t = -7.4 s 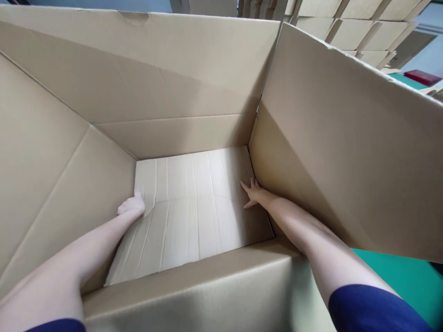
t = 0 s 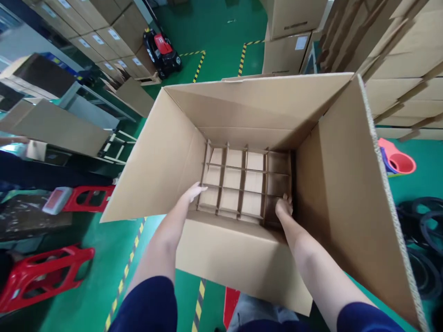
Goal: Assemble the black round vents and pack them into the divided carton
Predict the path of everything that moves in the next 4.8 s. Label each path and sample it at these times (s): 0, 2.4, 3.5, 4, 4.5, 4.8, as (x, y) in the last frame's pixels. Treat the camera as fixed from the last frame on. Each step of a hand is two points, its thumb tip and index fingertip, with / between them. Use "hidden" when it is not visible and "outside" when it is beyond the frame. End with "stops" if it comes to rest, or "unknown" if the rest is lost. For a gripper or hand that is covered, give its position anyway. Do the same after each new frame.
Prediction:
cardboard grid divider: (244, 183) (250, 179) hidden (292, 286) stops
left hand: (208, 185)/(205, 183) (222, 162)/(215, 156) unknown
right hand: (278, 200)/(277, 197) (258, 236)/(256, 232) (359, 318)/(358, 312) outside unknown

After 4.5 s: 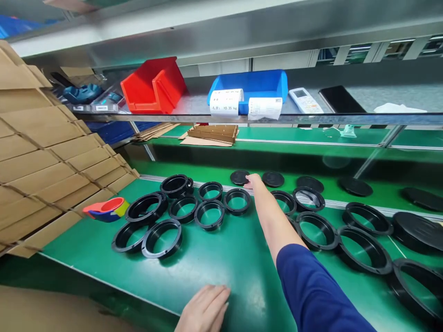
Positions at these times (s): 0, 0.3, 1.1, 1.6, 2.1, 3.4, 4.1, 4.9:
black round louvered vent: (236, 173) (232, 170) (243, 320) (257, 305) (277, 270) (259, 258) hidden hidden
black round louvered vent: (273, 179) (273, 179) (273, 179) (273, 179) (273, 179) (260, 177) (242, 297) (275, 296)
left hand: (221, 308)/(236, 291) (221, 263)/(220, 246) (196, 320)/(242, 287) (217, 285)/(259, 269) (255, 243)/(282, 248) (225, 254)/(224, 250) (204, 263)/(237, 249) (233, 251)/(273, 257)

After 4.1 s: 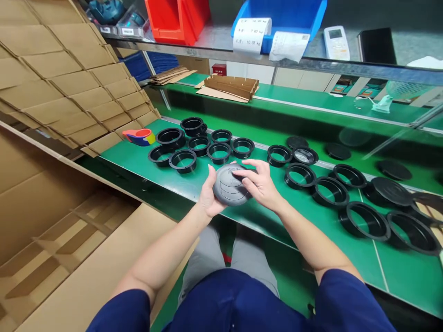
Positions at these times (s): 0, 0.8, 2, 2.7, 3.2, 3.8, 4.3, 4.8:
black round louvered vent: (232, 184) (252, 191) (273, 152) (255, 169) stops
black round louvered vent: (298, 143) (298, 143) (298, 143) (298, 143) (298, 143) (270, 127) (245, 203) (260, 216)
black flanged vent ring: (280, 155) (280, 155) (272, 161) (255, 177) stops
left hand: (211, 164)/(233, 164) (230, 167)/(257, 176) (233, 192)/(238, 180) (235, 189)/(237, 175) (251, 208)/(258, 205) (249, 202)/(257, 197) (227, 178)/(247, 180) (246, 183)/(262, 194)
right hand: (244, 180)/(236, 174) (269, 192)/(251, 180) (261, 159)/(272, 143) (244, 183)/(253, 159) (254, 149)/(259, 143) (269, 127)/(274, 131) (254, 195)/(252, 184) (272, 207)/(257, 208)

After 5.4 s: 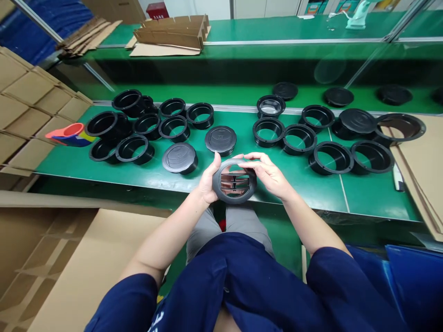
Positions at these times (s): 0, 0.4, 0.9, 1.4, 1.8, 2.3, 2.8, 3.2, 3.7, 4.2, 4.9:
black round louvered vent: (234, 182) (237, 176) (248, 153) (247, 148) (250, 147) stops
black round louvered vent: (284, 90) (284, 90) (284, 90) (284, 90) (284, 90) (262, 70) (180, 149) (201, 168) (225, 161) (234, 159) (263, 106)
black flanged vent ring: (269, 132) (269, 132) (269, 132) (249, 156) stops
left hand: (218, 152)/(243, 158) (223, 150)/(246, 159) (228, 140)/(251, 149) (222, 166)/(230, 173) (225, 175)/(226, 178) (220, 173)/(223, 178) (164, 136)/(179, 128) (173, 146)/(206, 139) (195, 139)/(229, 137) (212, 139)/(237, 139) (217, 155)/(228, 160)
right hand: (256, 169)/(239, 167) (254, 180)/(239, 167) (242, 171)/(244, 133) (237, 157)/(245, 131) (248, 116)/(252, 105) (264, 63)/(264, 68) (202, 143)/(211, 150) (213, 158)/(207, 159) (251, 144)/(231, 149) (228, 193)/(225, 148) (253, 118)/(263, 99)

